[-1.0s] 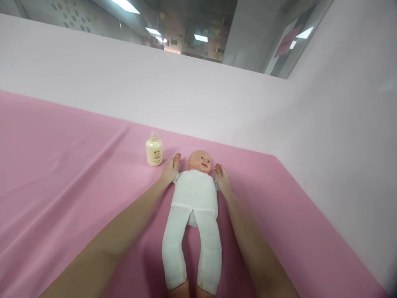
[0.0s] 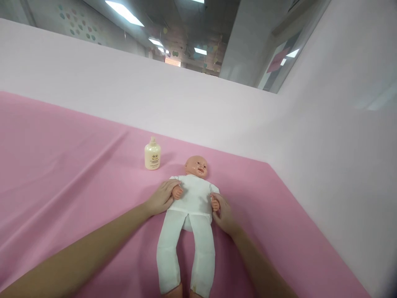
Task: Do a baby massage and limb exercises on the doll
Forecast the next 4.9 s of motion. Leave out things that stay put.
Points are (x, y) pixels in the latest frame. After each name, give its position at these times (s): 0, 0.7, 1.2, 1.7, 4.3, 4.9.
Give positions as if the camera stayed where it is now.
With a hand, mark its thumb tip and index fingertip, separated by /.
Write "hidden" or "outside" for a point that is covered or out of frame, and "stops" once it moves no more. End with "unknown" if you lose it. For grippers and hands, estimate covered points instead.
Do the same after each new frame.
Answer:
left hand: (173, 195)/(181, 183) (175, 168)/(174, 173) (175, 166)/(176, 170) (178, 199)/(184, 194) (180, 166)/(178, 167) (178, 188)/(181, 177)
right hand: (215, 209)/(210, 193) (214, 176)/(218, 169) (216, 176)/(218, 168) (214, 206)/(211, 192) unknown

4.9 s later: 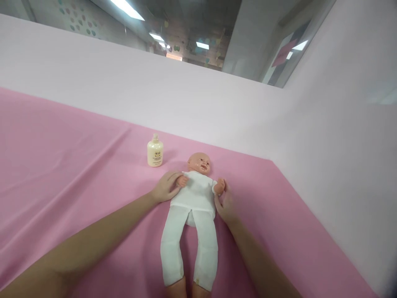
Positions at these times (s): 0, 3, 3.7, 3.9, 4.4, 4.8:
left hand: (180, 185)/(183, 174) (158, 172)/(159, 167) (159, 167)/(160, 165) (166, 172)/(165, 167) (182, 192)/(187, 183) (162, 166)/(159, 161)
right hand: (215, 193)/(222, 178) (213, 232)/(201, 234) outside/(191, 288) (216, 230)/(200, 230) (207, 220)/(195, 221) (220, 290)/(193, 285)

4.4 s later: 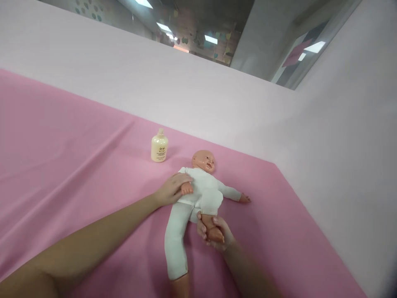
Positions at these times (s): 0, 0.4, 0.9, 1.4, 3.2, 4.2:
left hand: (187, 190)/(192, 181) (167, 162)/(164, 156) (165, 161)/(164, 157) (185, 186)/(187, 175) (172, 166)/(171, 161) (166, 162)/(165, 158)
right hand: (213, 220)/(200, 220) (226, 292)/(197, 284) (228, 297)/(200, 293) (243, 237)/(226, 243) unknown

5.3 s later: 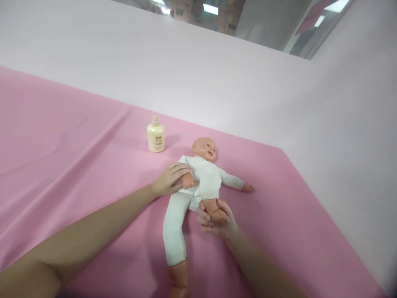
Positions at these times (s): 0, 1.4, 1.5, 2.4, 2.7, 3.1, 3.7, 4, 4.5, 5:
left hand: (187, 183)/(193, 171) (178, 167)/(178, 156) (182, 173)/(184, 161) (167, 155)/(167, 150) (159, 151)/(161, 149) (179, 167)/(178, 158) (186, 181)/(191, 171) (180, 166)/(179, 158) (164, 151)/(165, 150) (185, 179)/(188, 168)
right hand: (217, 198)/(204, 209) (226, 197)/(214, 207) (223, 194)/(213, 205) (223, 232)/(203, 242) (222, 258)/(199, 266) (224, 225)/(203, 233) (217, 203)/(200, 214) (220, 223)/(199, 232) (213, 252)/(192, 256) (215, 210)/(196, 220)

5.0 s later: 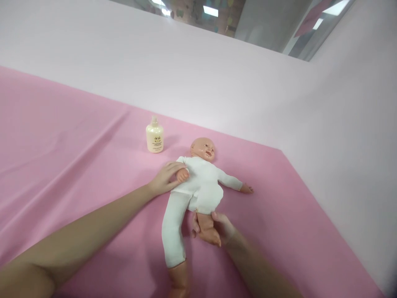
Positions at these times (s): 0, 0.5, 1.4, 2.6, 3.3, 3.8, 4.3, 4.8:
left hand: (184, 179)/(187, 168) (185, 180)/(188, 169) (165, 153)/(167, 152) (182, 172)/(182, 168) stops
right hand: (213, 211)/(194, 221) (214, 201)/(196, 211) (211, 238)/(188, 239) (211, 222)/(193, 230) (211, 216)/(194, 226) (210, 214)/(193, 222) (211, 222)/(193, 227) (211, 214)/(193, 222)

